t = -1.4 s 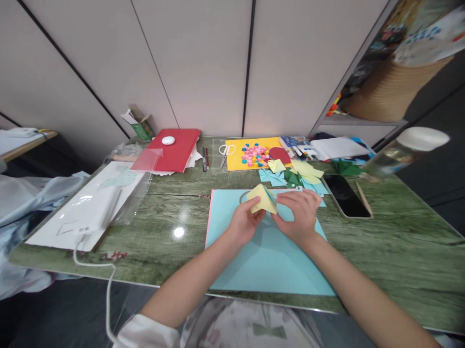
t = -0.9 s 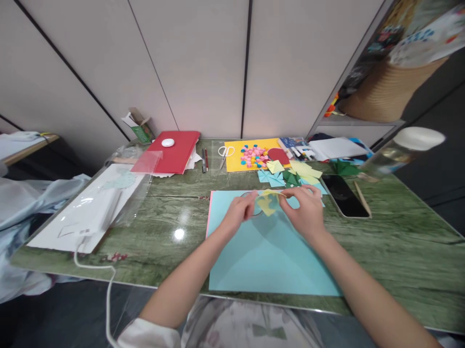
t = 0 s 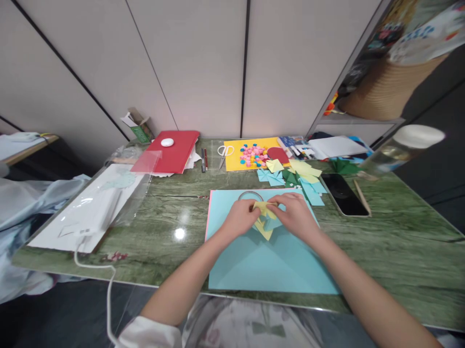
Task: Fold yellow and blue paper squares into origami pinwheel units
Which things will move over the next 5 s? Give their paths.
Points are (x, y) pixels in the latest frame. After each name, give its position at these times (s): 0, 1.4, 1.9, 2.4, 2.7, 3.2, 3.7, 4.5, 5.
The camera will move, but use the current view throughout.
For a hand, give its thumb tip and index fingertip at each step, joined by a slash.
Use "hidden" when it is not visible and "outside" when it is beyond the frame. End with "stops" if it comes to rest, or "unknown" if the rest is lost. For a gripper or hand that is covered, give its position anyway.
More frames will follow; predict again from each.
yellow and blue origami pinwheel: (265, 219) (259, 200) (257, 200) (262, 204) (264, 204) (264, 210) (267, 218) (268, 217) (267, 212)
left hand: (261, 210)/(263, 216) (259, 194)/(263, 197) (259, 195)/(263, 198) (256, 198)/(258, 204) (257, 198)/(259, 203) (259, 199)/(261, 203) (265, 205)/(269, 206) (264, 206)/(265, 206) (262, 206)/(263, 200)
right hand: (273, 205)/(271, 206) (290, 195)/(288, 191) (293, 193)/(290, 194) (291, 190)/(287, 188) (291, 188)/(287, 188) (291, 188)/(288, 189) (290, 187)/(288, 188) (272, 209)/(272, 211) (274, 203)/(277, 209)

